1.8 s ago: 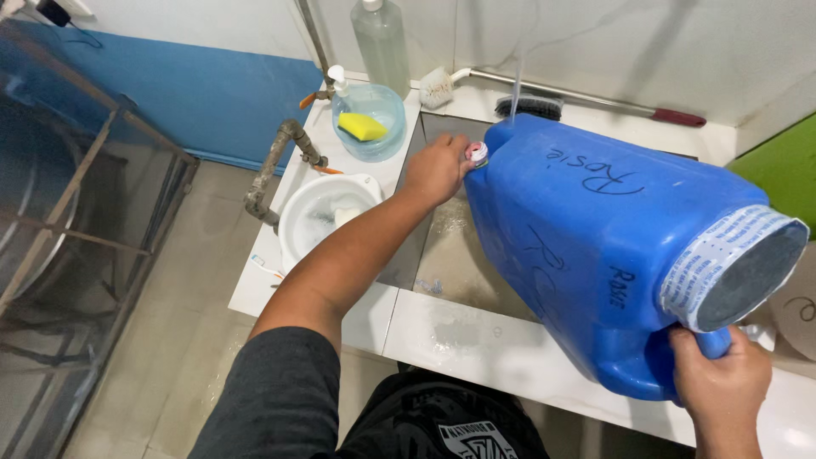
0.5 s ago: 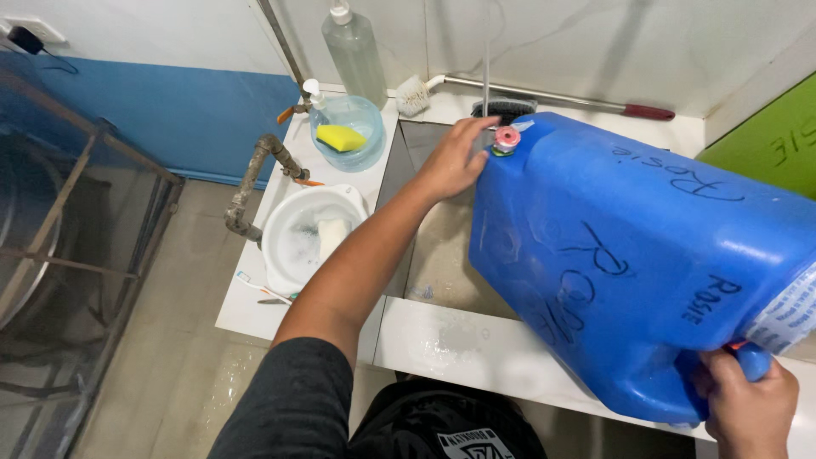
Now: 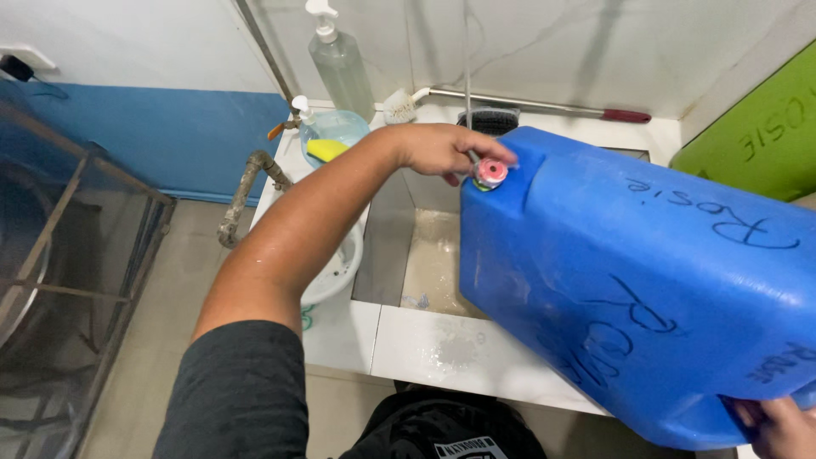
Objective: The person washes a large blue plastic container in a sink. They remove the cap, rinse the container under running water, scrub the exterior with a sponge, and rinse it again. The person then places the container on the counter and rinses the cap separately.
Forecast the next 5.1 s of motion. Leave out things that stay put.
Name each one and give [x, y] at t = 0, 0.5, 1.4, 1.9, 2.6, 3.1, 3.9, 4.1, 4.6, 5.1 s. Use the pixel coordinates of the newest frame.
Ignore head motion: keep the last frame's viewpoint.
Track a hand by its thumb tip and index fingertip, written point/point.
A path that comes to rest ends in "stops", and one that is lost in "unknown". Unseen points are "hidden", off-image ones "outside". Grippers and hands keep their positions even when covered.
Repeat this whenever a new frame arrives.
large blue plastic container: [637, 280] [580, 245] [551, 227] [560, 230] [553, 240] [564, 236] [510, 242] [487, 251] [451, 260] [453, 250]
white and orange toothbrush: [262, 300] [262, 300] [262, 300] [262, 300] [262, 300] [262, 300] [262, 300] [262, 300] [262, 300] [211, 291]
left hand: [462, 173]/[511, 163] [405, 194]/[410, 172] [402, 208]/[399, 203] [424, 205]/[418, 205] [417, 215]/[413, 215] [454, 258]/[440, 257] [473, 241]/[477, 232] [479, 251]/[482, 249] [491, 285]/[493, 275] [485, 296]/[487, 268]
right hand: [753, 372]/[740, 365] [683, 285]/[681, 295] [652, 225]/[647, 224] [667, 237]/[665, 241] [663, 251]/[667, 246] [640, 263]/[647, 260] [621, 174]/[636, 180] [487, 131]/[487, 134] [301, 236]/[303, 234] [251, 292]/[244, 288]

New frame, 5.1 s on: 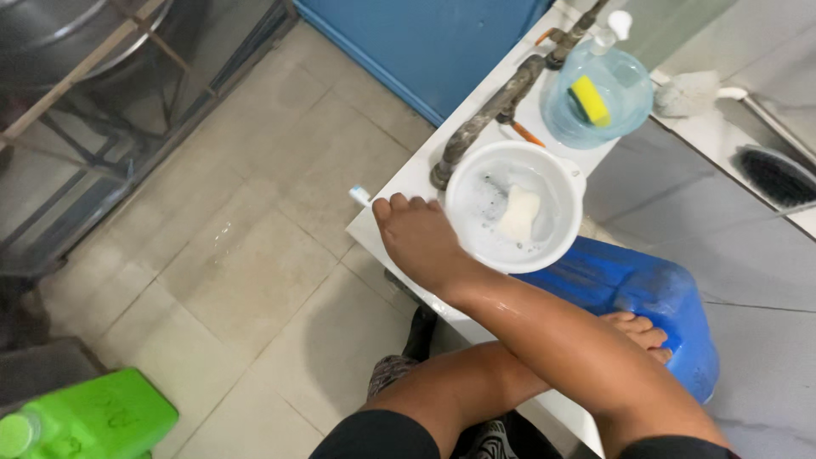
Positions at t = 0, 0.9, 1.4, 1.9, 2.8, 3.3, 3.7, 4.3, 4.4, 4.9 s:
large blue plastic container: [631, 306] [647, 327] [655, 325] [680, 320] [687, 325] [674, 318] [677, 325] [674, 320] [660, 317] [660, 322]
white and orange toothbrush: [367, 201] [560, 177] outside [788, 354] [807, 371] [768, 362] [789, 357] outside outside [553, 213]
left hand: [645, 385]/[662, 354] [666, 374]/[671, 358] [661, 361]/[683, 337] [680, 348]/[757, 300] [665, 352]/[764, 312] [661, 344]/[749, 307] [658, 361]/[754, 296] [653, 359]/[737, 310] [668, 351]/[728, 309] [669, 372]/[690, 340]
right hand: [400, 223]/[391, 211] [560, 194]/[583, 179] [815, 188]/[803, 191] [745, 315]/[751, 326] [740, 324]/[761, 348] [698, 332]/[723, 345] [716, 315]/[737, 334] [773, 324]/[797, 345] outside [579, 236]/[572, 202]

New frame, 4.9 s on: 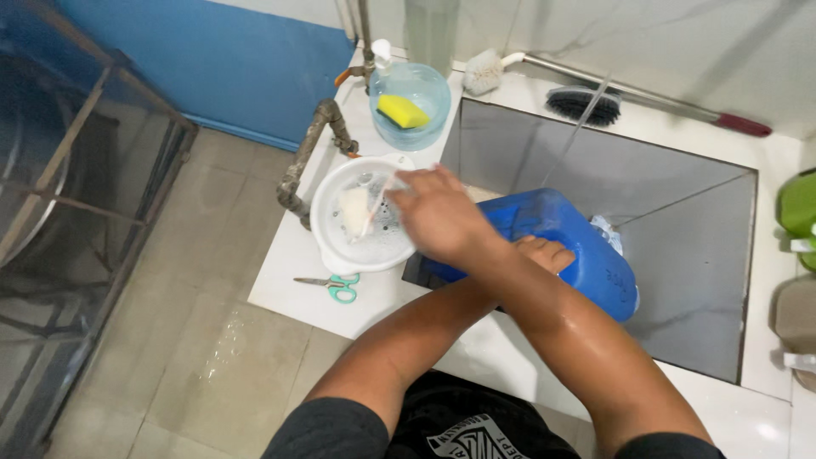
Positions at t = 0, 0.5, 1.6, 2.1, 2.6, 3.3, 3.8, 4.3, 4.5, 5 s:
large blue plastic container: [542, 252] [632, 230] [573, 228] [535, 233] [548, 226] [559, 233] [561, 239] [567, 239] [558, 247] [556, 277]
small blue screw cap: hidden hidden [641, 150] [641, 150] [641, 150] [584, 162] [602, 182] [630, 165] [669, 156] [587, 159]
printed plastic cap seal: hidden hidden hidden hidden hidden hidden [595, 187] [639, 166] [660, 156] [577, 158]
left hand: [565, 291]/[571, 257] [575, 151]/[581, 139] [549, 204]/[543, 171] [498, 237]/[490, 199] [497, 229]/[484, 191] [530, 210]/[521, 182] [538, 212]/[534, 187] [546, 206]/[547, 178] [523, 231]/[528, 203] [584, 167]/[582, 138]
right hand: [408, 216]/[391, 193] outside/[761, 290] [555, 131]/[543, 124] [537, 143]/[557, 144] [562, 122]/[559, 126] [574, 163]/[596, 156] [618, 193]/[599, 166] [628, 168]/[639, 154] [658, 171]/[683, 128] [589, 189]/[611, 154]

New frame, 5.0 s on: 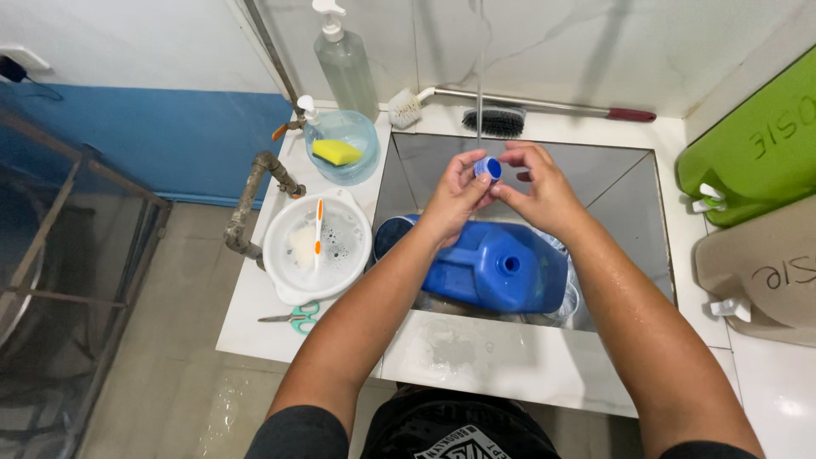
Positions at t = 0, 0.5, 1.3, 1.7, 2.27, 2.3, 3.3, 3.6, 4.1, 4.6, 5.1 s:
large blue plastic container: [487, 268] [487, 268] [487, 268] [487, 268] [487, 268] [487, 268] [487, 268] [487, 268] [487, 268] [477, 265] [491, 238]
small blue screw cap: [488, 168] [504, 165] [507, 178] [510, 177] [503, 144] [503, 144] [520, 136] [506, 140] [495, 147] [475, 148] [515, 169]
printed plastic cap seal: [481, 168] [502, 174] [508, 177] [523, 167] hidden hidden [521, 137] [543, 141] hidden hidden hidden
left hand: [487, 175]/[485, 153] [487, 164]/[501, 155] [492, 163]/[515, 176] [514, 177]/[519, 163] [506, 129]/[509, 128] [506, 125]/[511, 129] [517, 110]/[525, 139] [531, 127]/[527, 149] [498, 126]/[501, 139] [470, 275]/[465, 243] [476, 197]/[462, 193]
right hand: [493, 192]/[502, 160] [500, 182]/[512, 158] [519, 187]/[526, 184] [528, 161]/[537, 168] [556, 189]/[556, 180] [555, 192]/[556, 178] [522, 147]/[525, 140] [533, 149]/[534, 154] [532, 154]/[537, 135] [462, 130]/[464, 135] [513, 182]/[512, 164]

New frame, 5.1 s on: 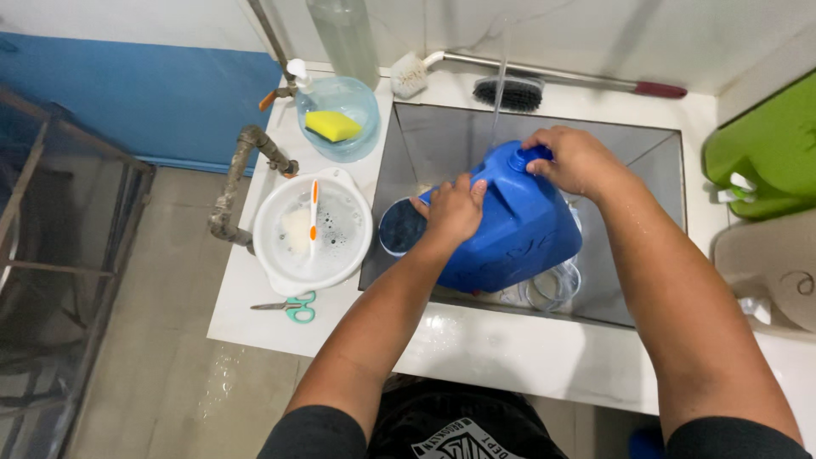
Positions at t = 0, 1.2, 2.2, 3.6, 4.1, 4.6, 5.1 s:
large blue plastic container: [500, 227] [502, 231] [484, 231] [484, 238] [491, 240] [506, 211] [514, 244]
white and orange toothbrush: [314, 219] [314, 219] [317, 190] [344, 125] [352, 133] stops
small blue screw cap: [533, 154] [547, 170] [525, 222] [525, 222] [525, 222] [505, 112] [406, 141]
white sponge: [297, 229] [297, 229] [297, 229] [297, 229] [425, 196] [597, 151] [594, 172]
left hand: [485, 182]/[469, 175] [506, 198]/[489, 191] [488, 232]/[477, 196] [485, 266]/[476, 222] [499, 248]/[485, 211] [480, 169]/[455, 130] [400, 181]/[404, 164]
right hand: [528, 168]/[528, 146] [532, 173]/[558, 166] [341, 195]/[346, 185] [348, 135]/[350, 106] [310, 247]/[303, 217] [578, 169]/[599, 129] [572, 159]/[570, 145]

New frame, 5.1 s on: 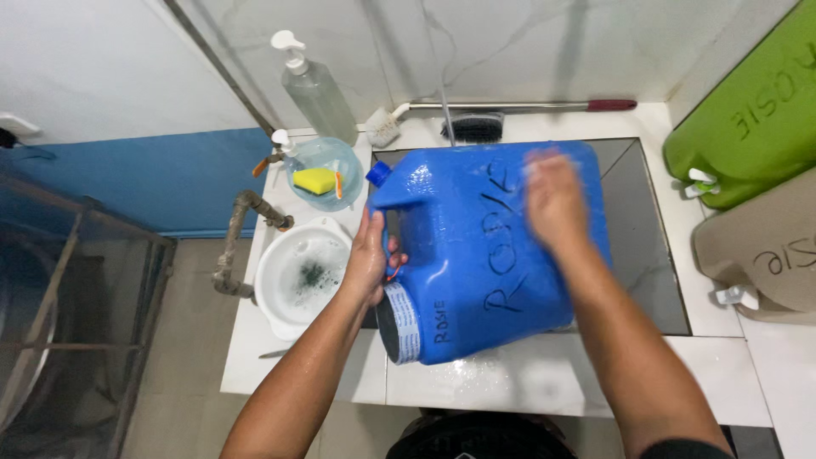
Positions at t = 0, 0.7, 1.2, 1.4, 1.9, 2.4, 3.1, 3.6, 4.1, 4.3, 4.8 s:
large blue plastic container: [491, 249] [488, 240] [483, 237] [479, 233] [479, 246] [509, 246] [498, 245] [520, 229] [494, 262] [489, 265] [483, 249]
small blue screw cap: [379, 173] [364, 172] [363, 167] [362, 167] [351, 204] [443, 232] [561, 267] [515, 282] [475, 305] [455, 317] [395, 352]
white sponge: [541, 172] [440, 226] [423, 268] [611, 210] [630, 201] [587, 195] [538, 188] [561, 229] hidden hidden hidden
left hand: [378, 209]/[382, 194] [362, 208]/[376, 212] [359, 202]/[375, 225] [356, 207]/[374, 235] [349, 254]/[370, 242] [456, 261]/[427, 222] [503, 259]/[502, 244] [528, 223]/[524, 192] [503, 263]/[486, 240] [498, 269]/[481, 244] [403, 276]/[390, 241]
right hand: [524, 165]/[521, 153] [444, 260]/[432, 235] [423, 304]/[414, 274] [575, 217]/[591, 193] [595, 215]/[619, 184] [420, 214]/[412, 212] [548, 181]/[533, 180] [557, 238]/[556, 216] [524, 183]/[517, 173] [526, 191]/[517, 190] [546, 164]/[547, 132]

